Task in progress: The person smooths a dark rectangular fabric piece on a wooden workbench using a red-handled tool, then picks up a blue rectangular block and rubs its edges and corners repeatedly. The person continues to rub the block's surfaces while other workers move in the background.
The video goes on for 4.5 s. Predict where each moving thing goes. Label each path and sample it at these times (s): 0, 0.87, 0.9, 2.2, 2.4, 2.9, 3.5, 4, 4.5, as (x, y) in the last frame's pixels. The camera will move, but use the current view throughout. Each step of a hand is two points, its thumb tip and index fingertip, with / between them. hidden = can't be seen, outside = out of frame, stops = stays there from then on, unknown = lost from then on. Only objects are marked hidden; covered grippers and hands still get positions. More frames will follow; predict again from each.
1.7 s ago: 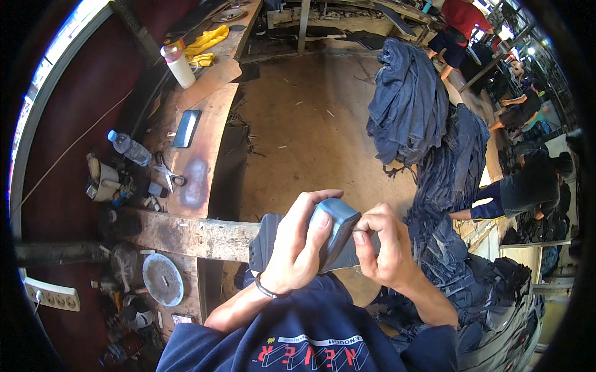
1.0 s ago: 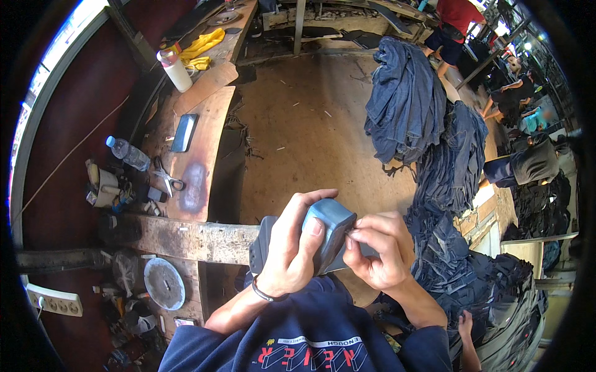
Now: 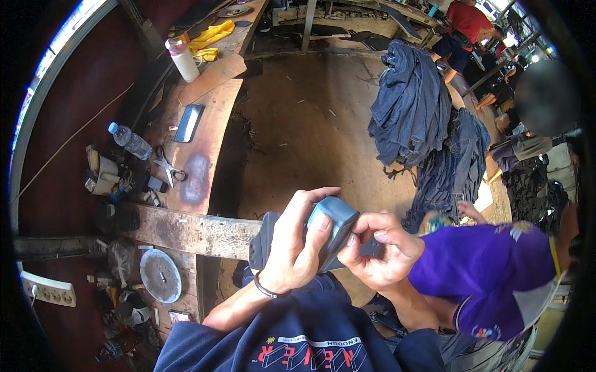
blue rectangular block with dark face: (335, 230) (334, 233) (334, 233) (312, 204) (308, 197) (300, 191) (275, 181) (190, 201) (183, 205)
thin gray strip of tape: hidden (347, 236) (347, 236) (319, 225) (315, 228) (311, 235) (313, 255) (262, 200) hidden
left hand: (325, 217)/(334, 193) (316, 206)/(340, 196) (315, 205)/(341, 195) (283, 172)/(318, 173) (277, 167)/(314, 170) (271, 165)/(306, 168) (257, 164)/(287, 165) (172, 190)/(198, 182) (166, 194)/(190, 183)
right hand: (344, 233)/(378, 229) (346, 240)/(365, 238) (345, 240)/(364, 239) (325, 241)/(336, 238) (322, 245)/(332, 243) (321, 257)/(324, 252) (318, 253)/(329, 231) (254, 202)/(255, 191) (226, 199)/(239, 209)

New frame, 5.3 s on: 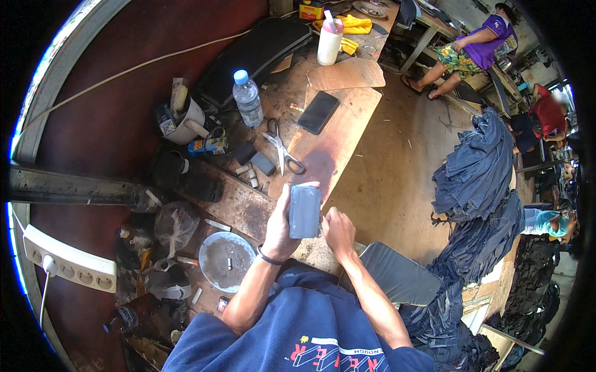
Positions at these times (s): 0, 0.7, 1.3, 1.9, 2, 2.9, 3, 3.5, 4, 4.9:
blue rectangular block with dark face: (304, 212) (350, 224) (383, 236) (423, 241) stops
left hand: (280, 184)/(314, 184) (335, 194)/(359, 193) (371, 236)/(379, 204) (400, 240)/(406, 226) (398, 240)/(403, 228) stops
right hand: (324, 217)/(326, 217) (337, 263)/(378, 198) (356, 283)/(417, 211) (406, 251)/(440, 223) (408, 251)/(439, 222) (406, 252)/(435, 224) stops

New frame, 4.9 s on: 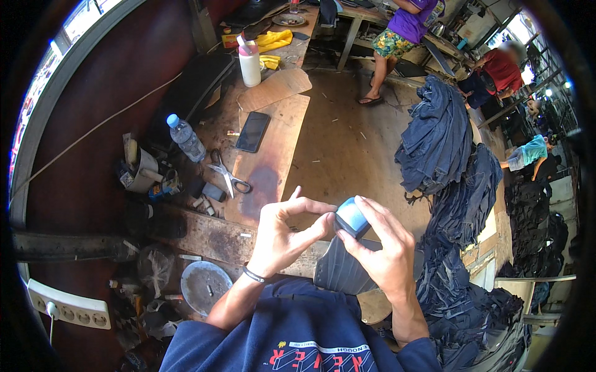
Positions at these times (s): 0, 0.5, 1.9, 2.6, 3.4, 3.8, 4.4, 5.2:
blue rectangular block with dark face: (354, 218) (353, 219) (344, 244) (318, 246) (317, 260) (321, 254) (318, 249) (319, 248)
left hand: (330, 220)/(332, 211) (334, 221)/(332, 213) (324, 223)/(331, 217) (300, 214)/(334, 226) (304, 204)/(327, 244) (305, 203)/(325, 237) (300, 207)/(319, 231) (302, 214)/(318, 230)
right hand: (347, 233)/(359, 198) (348, 231)/(360, 198) (350, 240)/(352, 209) (323, 251)/(334, 226) (335, 249)/(328, 237) (338, 244)/(330, 230) (333, 237)/(326, 227) (332, 237)/(326, 227)

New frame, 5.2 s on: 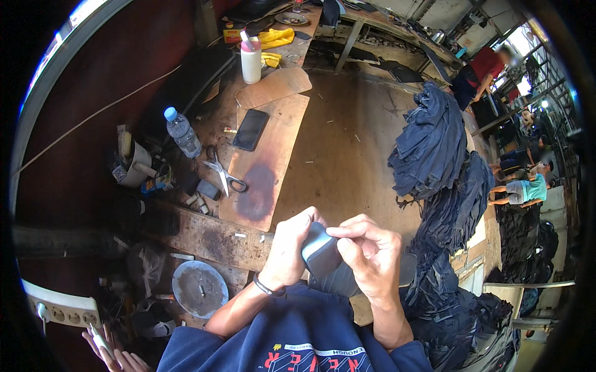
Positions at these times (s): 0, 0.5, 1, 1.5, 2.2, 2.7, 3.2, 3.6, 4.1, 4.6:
blue rectangular block with dark face: (321, 251) (324, 251) (318, 227) (333, 225) (345, 225) (354, 224) (351, 221) (355, 220) stops
left hand: (306, 217)/(319, 232) (311, 221)/(321, 233) (269, 177)/(318, 207) (297, 173)/(340, 204) (314, 184)/(344, 203) (326, 183)/(354, 203) (325, 183)/(350, 196) (334, 182)/(356, 197) (335, 183)/(355, 199) (336, 182)/(359, 203)
right hand: (336, 240)/(330, 230) (339, 240)/(332, 234) (353, 246)/(351, 235) (365, 249)/(366, 242) (380, 245)/(380, 239) (387, 244)/(385, 239) stops

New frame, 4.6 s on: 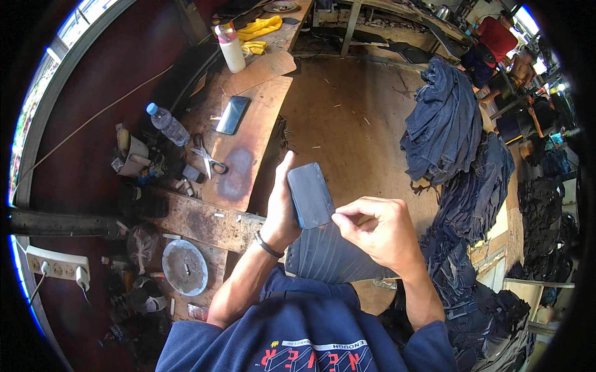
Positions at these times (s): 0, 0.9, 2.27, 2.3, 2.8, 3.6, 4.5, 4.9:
blue rectangular block with dark face: (311, 195) (318, 195) (317, 203) (316, 203) (317, 199) (326, 211) (340, 220) (339, 220)
left hand: (281, 152)/(316, 175) (286, 156)/(307, 169) (289, 160)/(319, 186) (291, 161)/(321, 188) (293, 157)/(324, 185) (304, 165)/(342, 187) (311, 188)/(357, 201) (315, 190)/(356, 201)
right hand: (339, 221)/(338, 214) (349, 219)/(350, 214) (343, 222)/(342, 221) (342, 223)/(342, 222) (342, 223)/(342, 220) (336, 247)/(344, 225) (341, 246)/(344, 237) (343, 250)/(338, 241)

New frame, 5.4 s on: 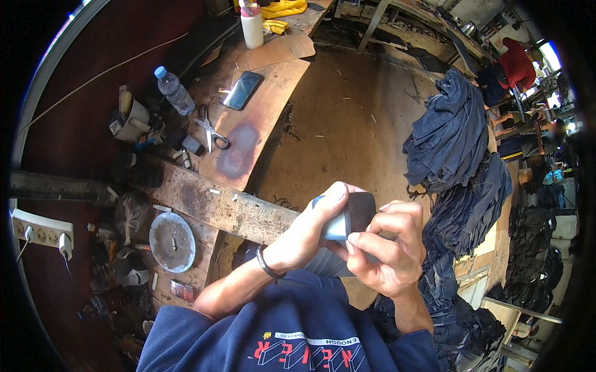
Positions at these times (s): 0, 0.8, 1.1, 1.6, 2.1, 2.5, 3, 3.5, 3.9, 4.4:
left hand: (333, 183)/(365, 200) (337, 187)/(364, 199) (338, 186)/(365, 197) (339, 185)/(366, 199) (336, 185)/(365, 201) (336, 184)/(364, 197) (336, 185)/(363, 196) (339, 187)/(369, 211) (340, 183)/(373, 222) (335, 181)/(375, 219)

